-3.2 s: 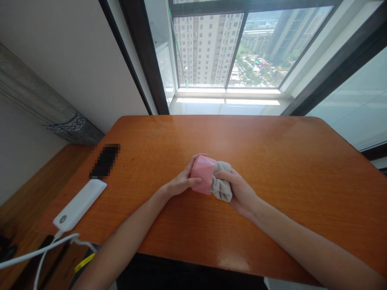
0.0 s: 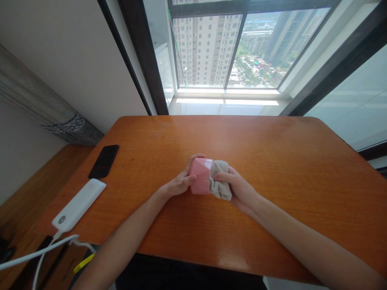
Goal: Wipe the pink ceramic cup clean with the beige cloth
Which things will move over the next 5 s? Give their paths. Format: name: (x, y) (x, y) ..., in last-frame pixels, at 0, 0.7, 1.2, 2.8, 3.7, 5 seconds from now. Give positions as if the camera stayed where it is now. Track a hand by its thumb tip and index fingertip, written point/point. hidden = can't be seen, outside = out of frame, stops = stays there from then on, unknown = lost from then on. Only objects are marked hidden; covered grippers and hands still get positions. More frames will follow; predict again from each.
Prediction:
pink ceramic cup: (200, 176) (197, 178) (198, 180) (205, 174) (200, 174) (197, 168)
beige cloth: (220, 180) (212, 183) (207, 199) (225, 180) (212, 184) (206, 183)
left hand: (196, 177)/(203, 157) (191, 172)/(206, 161) (193, 173)/(209, 164) (203, 184)/(207, 159) (193, 169)/(207, 178) (187, 160)/(208, 165)
right hand: (210, 178)/(209, 175) (208, 195)/(207, 198) (210, 200)/(206, 200) (215, 159)/(213, 169) (207, 193)/(207, 199) (208, 188)/(194, 187)

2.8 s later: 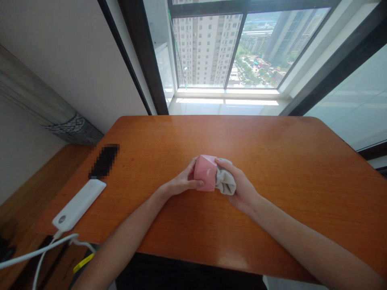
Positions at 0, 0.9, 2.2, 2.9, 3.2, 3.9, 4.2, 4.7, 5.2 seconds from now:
pink ceramic cup: (206, 173) (201, 173) (197, 167) (200, 174) (197, 170) (192, 163) (202, 169) (200, 175) (199, 180)
beige cloth: (226, 180) (212, 184) (206, 183) (224, 182) (217, 182) (221, 167) (241, 139) (202, 170) (204, 170)
left hand: (203, 184)/(207, 158) (193, 168)/(207, 177) (187, 159)/(208, 165) (201, 204)/(191, 151) unknown
right hand: (215, 159)/(213, 169) (207, 193)/(208, 199) (208, 188)/(194, 187) (215, 173)/(211, 169) (210, 187)/(212, 194) (235, 172)/(213, 164) (245, 143)/(239, 131) (217, 181)/(197, 161) (207, 175)/(199, 156)

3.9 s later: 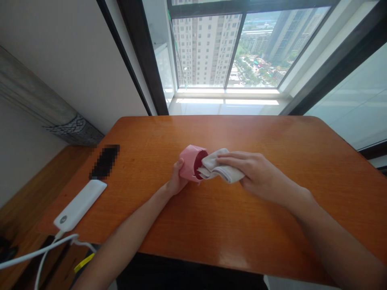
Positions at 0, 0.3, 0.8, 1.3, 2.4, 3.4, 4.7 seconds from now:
pink ceramic cup: (192, 163) (202, 169) (200, 175) (199, 180) (202, 183) stops
beige cloth: (221, 167) (241, 139) (201, 170) (204, 170) (209, 173) stops
left hand: (182, 157)/(203, 158) (200, 180)/(199, 152) unknown
right hand: (235, 172)/(213, 164) (244, 143)/(239, 131) (217, 181)/(197, 161) (207, 175)/(199, 156) (209, 184)/(210, 162) (212, 184)/(210, 168) (207, 185)/(210, 162)

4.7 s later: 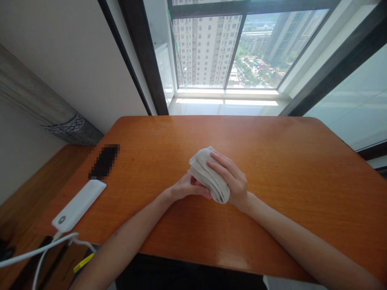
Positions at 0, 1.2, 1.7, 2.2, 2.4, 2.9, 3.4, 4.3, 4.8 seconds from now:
pink ceramic cup: (203, 184) hidden hidden (202, 181) (203, 180) (200, 172) (195, 166) (186, 170) (192, 167)
beige cloth: (209, 174) (210, 176) (207, 185) (210, 172) (213, 169) (214, 159) (213, 161) (204, 180) (205, 180)
right hand: (208, 185)/(210, 162) (209, 189)/(201, 178) (210, 199)/(192, 191) (211, 184)/(206, 165) (218, 179)/(209, 159) (216, 166)/(207, 154) (213, 161)/(204, 151) (203, 174)/(195, 173) (206, 176)/(197, 170)

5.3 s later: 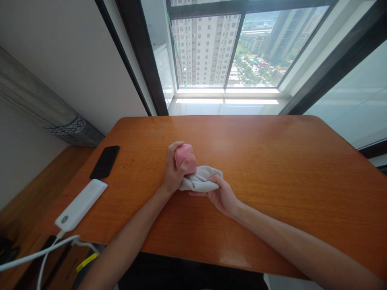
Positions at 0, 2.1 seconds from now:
beige cloth: (201, 179) (194, 174)
left hand: (188, 160)/(182, 145) (206, 174)/(203, 154)
right hand: (207, 178)/(198, 174) (202, 192)/(191, 172)

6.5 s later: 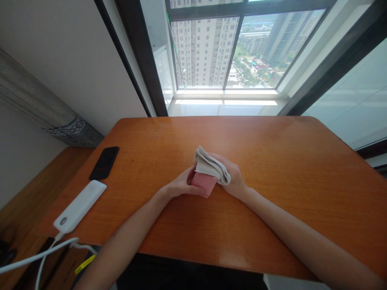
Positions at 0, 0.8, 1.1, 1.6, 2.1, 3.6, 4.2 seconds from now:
beige cloth: (212, 166) (205, 172) (212, 164) (203, 174) (206, 170) (202, 174) (211, 160)
right hand: (209, 172)/(206, 156) (210, 175)/(205, 159) (210, 168)/(206, 154) (212, 180)/(205, 166) (212, 171)/(206, 156) (211, 177)/(201, 166) (213, 166)/(208, 154)

